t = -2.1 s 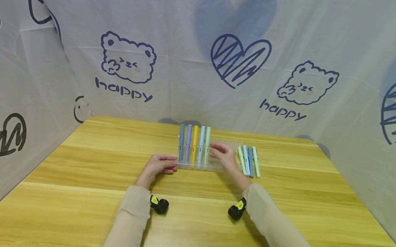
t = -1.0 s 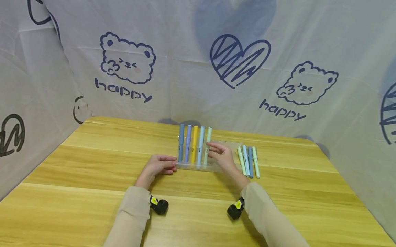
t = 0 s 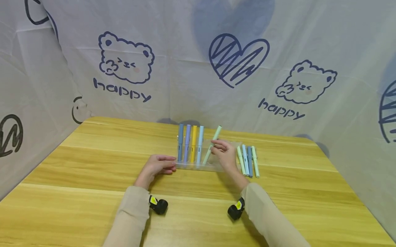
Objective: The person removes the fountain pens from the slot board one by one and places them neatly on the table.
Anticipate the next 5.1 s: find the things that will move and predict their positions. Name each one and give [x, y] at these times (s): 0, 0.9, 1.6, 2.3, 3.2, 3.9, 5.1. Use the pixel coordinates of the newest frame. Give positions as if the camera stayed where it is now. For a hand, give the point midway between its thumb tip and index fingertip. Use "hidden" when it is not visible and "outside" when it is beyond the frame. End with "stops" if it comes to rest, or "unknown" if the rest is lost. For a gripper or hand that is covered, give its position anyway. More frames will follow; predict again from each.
light green fountain pen: [212, 145] [219, 143] [229, 146] [243, 149] [260, 152] [261, 159] [260, 162]
right hand: [210, 144] [217, 140] [226, 144] [239, 146] [254, 146] [257, 152] [255, 155]

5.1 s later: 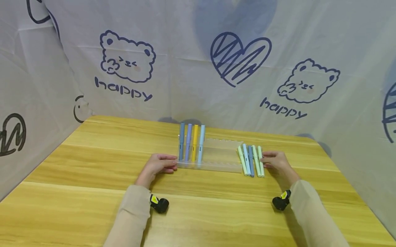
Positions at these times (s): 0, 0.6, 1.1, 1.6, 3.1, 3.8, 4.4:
right hand: [257, 155] [262, 152] [255, 146] [246, 143] [207, 145] [200, 143] [200, 144]

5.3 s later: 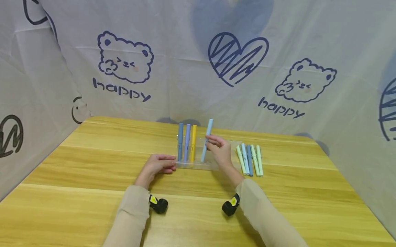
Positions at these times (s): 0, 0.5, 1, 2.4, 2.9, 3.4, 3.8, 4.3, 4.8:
light blue fountain pen: [207, 141] [215, 142] [222, 145] [249, 153] [261, 152] [267, 153] [267, 156] [265, 159] [265, 160]
right hand: [204, 139] [212, 140] [219, 143] [244, 149] [254, 147] [260, 147] [262, 150] [261, 153] [260, 155]

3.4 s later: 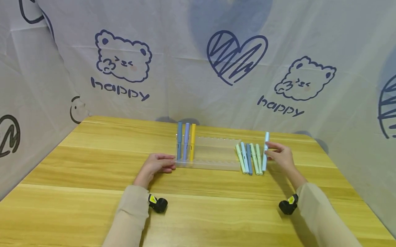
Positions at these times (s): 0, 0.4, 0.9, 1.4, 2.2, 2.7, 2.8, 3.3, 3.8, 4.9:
light blue fountain pen: [266, 152] [266, 155] [264, 158] stops
right hand: [260, 146] [261, 149] [260, 152] [260, 153] [261, 150] [255, 144] [254, 142] [241, 140] [228, 139] [201, 142]

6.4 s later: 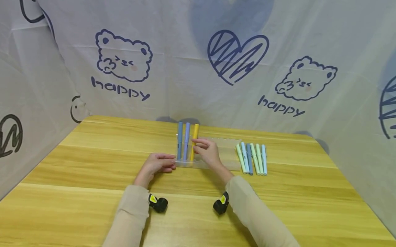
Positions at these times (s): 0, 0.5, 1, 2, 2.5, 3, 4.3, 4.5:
yellow fountain pen: [194, 143] [195, 142] [197, 139] [215, 141] [224, 142] [234, 145] [266, 147] [269, 147]
right hand: [192, 142] [193, 141] [196, 137] [212, 138] [220, 139] [230, 142] [260, 141] [263, 142]

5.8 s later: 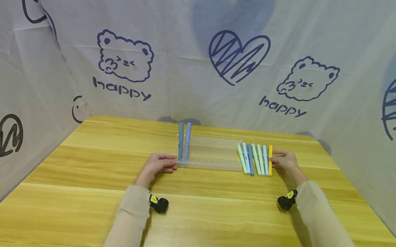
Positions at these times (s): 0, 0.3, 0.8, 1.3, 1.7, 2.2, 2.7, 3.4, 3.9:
right hand: [266, 154] [266, 155] [266, 153] [265, 146] [256, 142] [241, 141] [230, 139] [208, 140] [195, 141]

